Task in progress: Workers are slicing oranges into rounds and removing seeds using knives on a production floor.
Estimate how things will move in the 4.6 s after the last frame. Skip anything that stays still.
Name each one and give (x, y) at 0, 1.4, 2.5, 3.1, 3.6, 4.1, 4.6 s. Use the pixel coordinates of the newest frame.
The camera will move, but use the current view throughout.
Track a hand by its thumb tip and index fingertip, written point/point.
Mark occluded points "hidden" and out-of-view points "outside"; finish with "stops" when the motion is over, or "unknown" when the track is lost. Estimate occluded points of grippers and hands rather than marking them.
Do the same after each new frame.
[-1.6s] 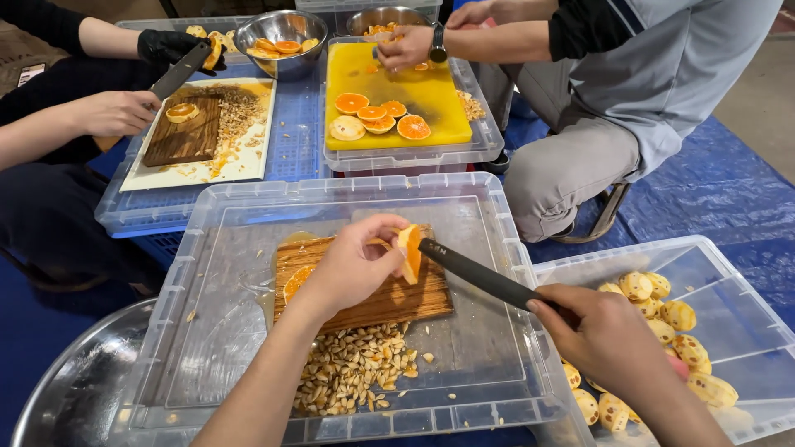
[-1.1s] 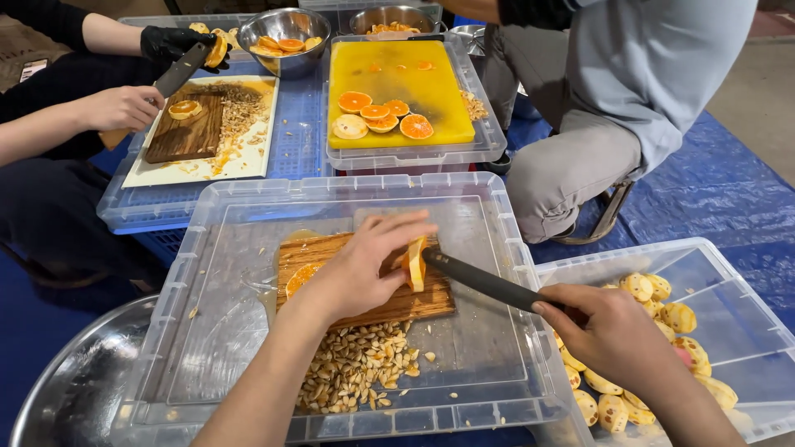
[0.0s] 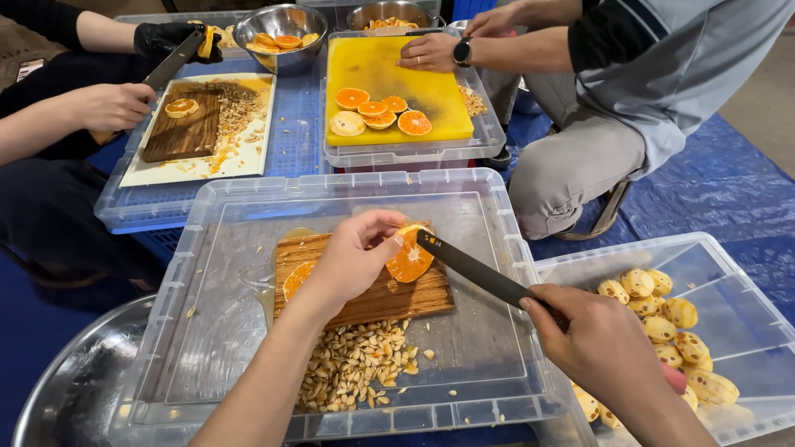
black-bladed knife with pink handle: (512, 292) (517, 288) (510, 310) (508, 302) (514, 270) (523, 264) (508, 267)
round orange slice: (409, 253) (409, 254) (381, 248) (365, 260) (379, 184) (401, 100) (406, 99)
left hand: (400, 238)/(408, 225) (398, 236)/(406, 230) (366, 252)/(384, 231) (350, 269)/(365, 241) (371, 173)/(373, 181) (382, 115)/(373, 121) (312, 257)/(305, 230)
right hand: (530, 306)/(526, 307) (534, 304)/(531, 296) (527, 322)/(525, 318) (522, 313)/(517, 309) (531, 281)/(527, 280) (534, 275)/(532, 273) (524, 281)/(522, 278)

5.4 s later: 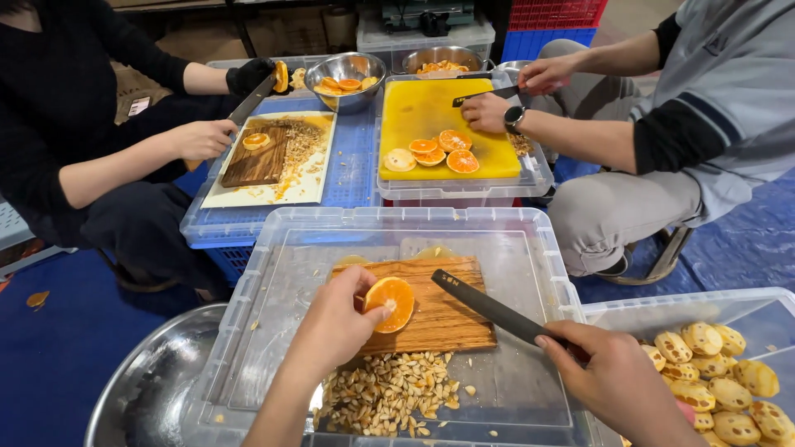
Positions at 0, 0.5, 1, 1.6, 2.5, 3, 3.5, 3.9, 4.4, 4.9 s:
black-bladed knife with pink handle: (528, 330) (520, 337) (521, 337) (528, 331) (518, 350) (526, 335) (532, 341) (537, 348) (541, 353) (525, 348)
round orange slice: (389, 304) (412, 290) (415, 291) (417, 301) (421, 294) (424, 294) (428, 297) (423, 292) (403, 275) (409, 279)
left hand: (390, 309)/(384, 298) (407, 283)/(406, 272) (411, 283)/(410, 269) (414, 284)/(417, 275) (413, 278)/(417, 274) (416, 278)/(425, 268) (418, 280)/(431, 269) (415, 278)/(422, 268) (394, 263)/(400, 252) (401, 271)/(408, 259)
right hand: (546, 345)/(538, 339) (536, 349)/(528, 340) (535, 349)/(527, 342) (542, 344)/(536, 331) (541, 363)/(534, 354) (543, 349)/(538, 334) (552, 353)/(546, 343) (556, 359)/(550, 353) (560, 368)/(553, 352) (544, 365)/(535, 349)

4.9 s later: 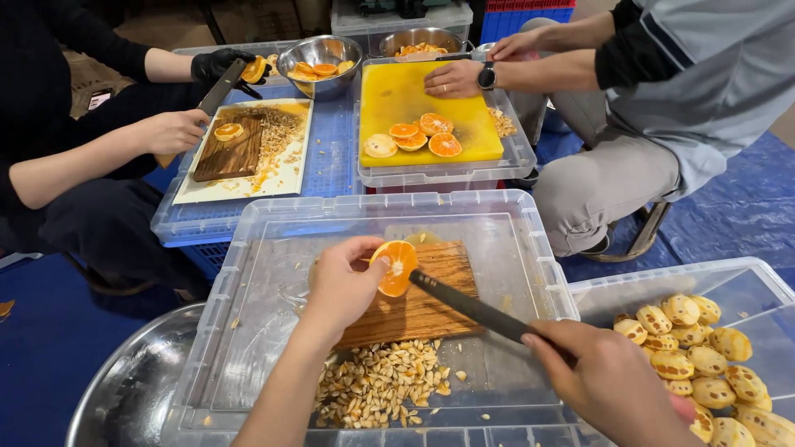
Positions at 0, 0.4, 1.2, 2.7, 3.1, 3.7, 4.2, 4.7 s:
black-bladed knife with pink handle: (513, 329) (514, 319) (528, 328) (532, 313) (527, 324) (545, 316) (543, 317) (525, 317)
round orange slice: (394, 267) (412, 272) (425, 281) (415, 283) (415, 284) (410, 276) (418, 268) (424, 267)
left hand: (385, 259)/(392, 246) (406, 261)/(411, 248) (423, 269)/(428, 250) (412, 265)/(419, 252) (410, 264)/(420, 252) (400, 290)/(421, 254) (404, 279)/(417, 250) (417, 266)/(422, 245)
right hand: (532, 345)/(523, 329) (530, 333)/(523, 324) (541, 339)/(531, 351) (550, 330)/(545, 315) (545, 339)/(538, 323) (566, 331)/(561, 321) (562, 331)/(558, 320) (538, 333)/(534, 322)

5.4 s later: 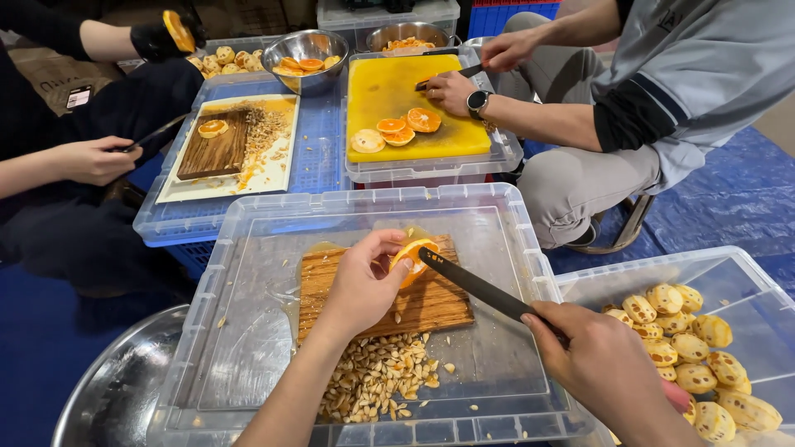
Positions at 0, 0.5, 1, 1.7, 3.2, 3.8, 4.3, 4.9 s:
round orange slice: (414, 261) (414, 263) (414, 265) (412, 273) stops
left hand: (407, 260)/(408, 240) (410, 263)/(417, 244) (412, 265)/(420, 251) (409, 263)/(414, 246) (407, 263)/(418, 258) stops
right hand: (532, 322)/(527, 314) (535, 322)/(525, 319) (534, 322)/(526, 322) (537, 317)/(532, 312) (539, 312)/(536, 301) (545, 318)/(542, 309) (546, 319)/(541, 306) (541, 324)/(539, 314)

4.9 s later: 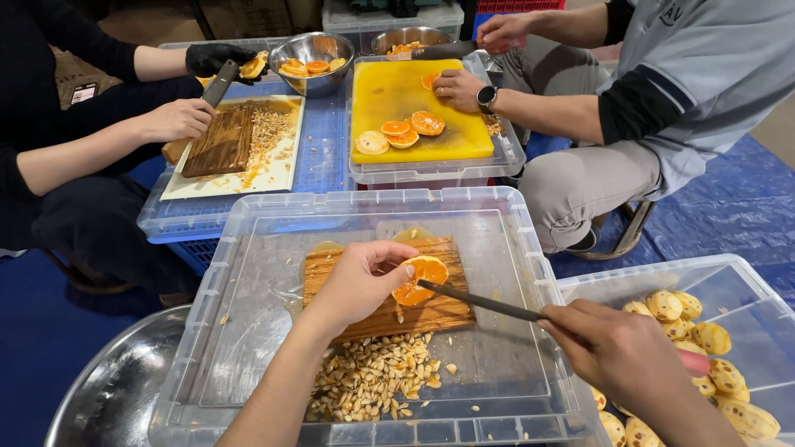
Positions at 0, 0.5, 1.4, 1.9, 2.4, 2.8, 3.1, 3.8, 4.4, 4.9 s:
black-bladed knife with pink handle: (527, 315) (515, 325) (518, 306) (519, 306) (520, 301) (520, 305) (522, 298) (515, 301) (514, 322) (537, 300)
round orange slice: (420, 279) (415, 275) (415, 257) (418, 257) (420, 264) (419, 262) (420, 263) (418, 262) (418, 254) (417, 252)
left hand: (413, 268)/(423, 261) (405, 260)/(416, 252) (401, 259)/(410, 231) (406, 257)/(411, 235) (408, 263)/(415, 243) (405, 261)/(411, 243) (412, 260)/(414, 243) (406, 257)/(406, 239) (396, 261)/(416, 231) (402, 263)/(413, 232)
right hand: (545, 328)/(542, 318) (534, 337)/(527, 327) (532, 319)/(528, 308) (532, 319)/(527, 306) (534, 313)/(529, 307) (538, 314)/(533, 304) (537, 311)/(536, 301) (530, 313)/(526, 303) (530, 332)/(524, 323) (553, 315)/(549, 311)

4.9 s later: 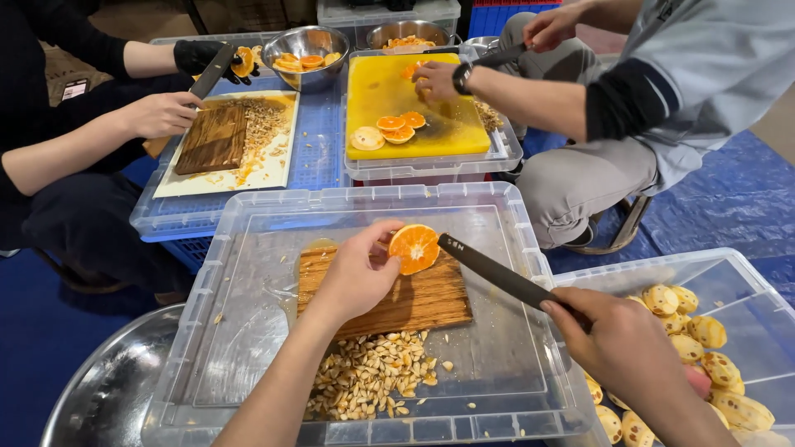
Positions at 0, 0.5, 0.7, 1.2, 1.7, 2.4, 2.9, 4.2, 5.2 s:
black-bladed knife with pink handle: (534, 296) (518, 306) (512, 303) (510, 306) (508, 309) (534, 296) (513, 302) (514, 297) (515, 312)
left hand: (399, 259)/(409, 228) (397, 252)/(405, 249) (399, 251)/(407, 249) (405, 251)/(413, 250) (403, 259)/(418, 258) (401, 260)/(406, 239) (397, 256)/(410, 234) (403, 245)/(407, 231) (409, 254)/(419, 244)
right hand: (550, 310)/(547, 306) (532, 317)/(526, 313) (526, 317)/(524, 305) (520, 318)/(516, 308) (521, 319)/(515, 323) (544, 308)/(539, 304) (526, 315)/(520, 305) (526, 310)/(523, 294) (523, 320)/(527, 341)

